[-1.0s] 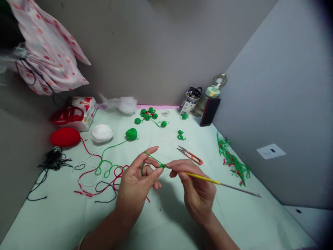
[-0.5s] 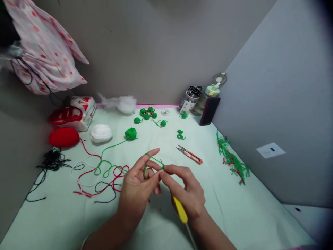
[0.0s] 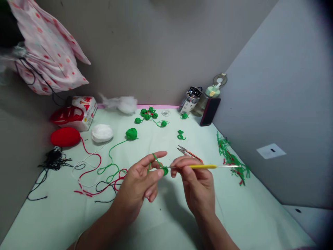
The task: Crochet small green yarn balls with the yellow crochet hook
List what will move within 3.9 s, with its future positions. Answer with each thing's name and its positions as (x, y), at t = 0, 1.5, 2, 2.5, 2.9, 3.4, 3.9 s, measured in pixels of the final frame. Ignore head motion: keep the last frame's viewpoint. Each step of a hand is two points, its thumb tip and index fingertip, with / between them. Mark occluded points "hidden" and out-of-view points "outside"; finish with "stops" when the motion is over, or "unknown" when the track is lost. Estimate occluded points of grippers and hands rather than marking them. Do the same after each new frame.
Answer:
yellow crochet hook: (202, 167) (193, 185) (198, 162) (198, 161) (204, 172) (204, 179) (202, 177)
left hand: (168, 167)/(167, 154) (169, 165)/(167, 153) (170, 168)/(166, 151) (171, 170)/(164, 148) (167, 168)/(163, 150) (165, 166)/(159, 148) (170, 168)/(164, 150)
right hand: (182, 164)/(176, 167) (177, 170)/(169, 166) (182, 161)/(175, 161) (184, 160)/(175, 162) (185, 169)/(175, 170) (179, 174)/(170, 174) (178, 168)/(171, 170)

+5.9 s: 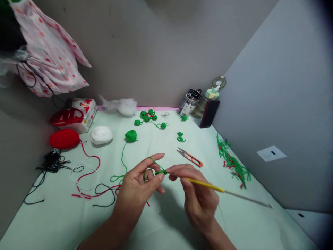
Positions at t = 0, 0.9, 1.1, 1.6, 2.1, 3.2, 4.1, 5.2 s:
yellow crochet hook: (206, 185) (196, 188) (205, 178) (195, 168) (209, 174) (196, 163) (197, 165) (210, 187)
small green crochet piece with working yarn: (161, 173) (164, 173) (162, 171) (164, 172) (162, 173) (167, 178) (167, 174) (162, 174)
left hand: (165, 170)/(163, 155) (168, 170)/(166, 156) (166, 169)/(168, 160) (168, 171)/(165, 155) (167, 169)/(166, 158) (171, 173)/(160, 150) (169, 173)/(155, 147) (166, 172)/(148, 146)
right hand: (183, 177)/(174, 176) (172, 175)/(165, 171) (181, 172)/(174, 170) (178, 166)/(171, 164) (191, 166)/(182, 165) (186, 162)/(178, 169) (182, 165)/(176, 166) (182, 179)/(173, 176)

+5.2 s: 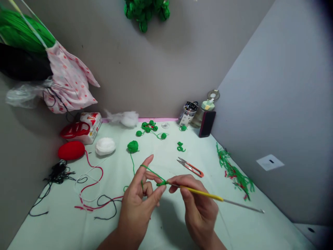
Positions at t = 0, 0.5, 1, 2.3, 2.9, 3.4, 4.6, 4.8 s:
yellow crochet hook: (204, 194) (199, 184) (199, 183) (195, 185) (196, 176) (192, 213) (199, 182) (198, 182)
left hand: (165, 181)/(149, 156) (168, 181)/(161, 161) (167, 178)/(163, 163) (168, 180)/(164, 163) (168, 180)/(168, 168) (164, 178)/(160, 162) (162, 177)/(161, 164) (165, 180)/(165, 166)
right hand: (180, 188)/(171, 184) (180, 179)/(173, 181) (180, 180)/(173, 182) (175, 181)/(168, 182) (179, 175)/(171, 177) (172, 191)/(161, 189) (182, 180)/(175, 180) (179, 178)/(173, 178)

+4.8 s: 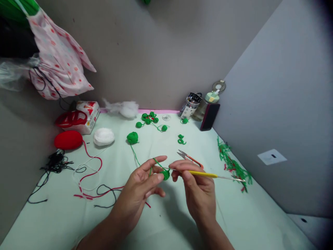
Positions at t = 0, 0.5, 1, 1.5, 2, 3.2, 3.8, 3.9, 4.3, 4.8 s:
yellow crochet hook: (202, 174) (196, 177) (200, 164) (179, 215) (202, 172) (181, 208) (199, 164) (200, 164) (180, 210) (179, 208)
left hand: (167, 171)/(166, 158) (171, 173)/(162, 150) (169, 173)/(161, 152) (168, 172)/(161, 153) (169, 172)/(165, 155) (168, 172)/(166, 157) (168, 173)/(168, 161) (168, 173)/(168, 160) (167, 171)/(164, 156) (168, 170)/(167, 158)
right hand: (182, 170)/(176, 170) (173, 173)/(170, 172) (188, 165)/(179, 170) (169, 185)/(164, 179) (183, 170)/(175, 169) (173, 180)/(163, 176) (186, 165)/(178, 170) (188, 165)/(179, 170) (172, 182)/(164, 177) (171, 181)/(162, 176)

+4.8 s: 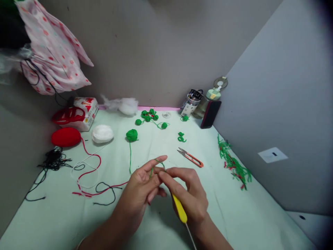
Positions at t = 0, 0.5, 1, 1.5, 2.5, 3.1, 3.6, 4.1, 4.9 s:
yellow crochet hook: (180, 207) (200, 165) (209, 182) (187, 208) (201, 166) (191, 201) (181, 200) (197, 171) (199, 161)
right hand: (171, 179)/(162, 174) (183, 164)/(176, 166) (185, 178)/(177, 175) (174, 182)/(165, 174) (183, 164)/(176, 165) (175, 177)/(166, 173) (173, 176)/(165, 171) (178, 168)/(172, 168) (187, 162)/(178, 166)

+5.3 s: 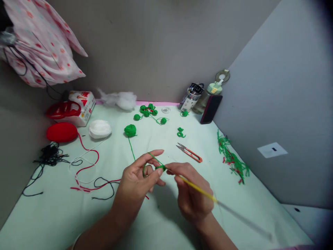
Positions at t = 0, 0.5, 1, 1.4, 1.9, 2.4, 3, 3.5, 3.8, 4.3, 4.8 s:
yellow crochet hook: (199, 189) (197, 170) (194, 169) (194, 155) (197, 157) (202, 187) (197, 170) (194, 168) (200, 162) (199, 170) (205, 165)
right hand: (174, 175)/(164, 169) (176, 165)/(168, 165) (176, 163)/(170, 164) (185, 154)/(179, 159) (186, 156)/(177, 161) (178, 177)/(169, 168) (174, 165)/(168, 164) (176, 163)/(169, 164) (183, 159)/(177, 161) (179, 164)/(172, 164) (189, 161)/(180, 162)

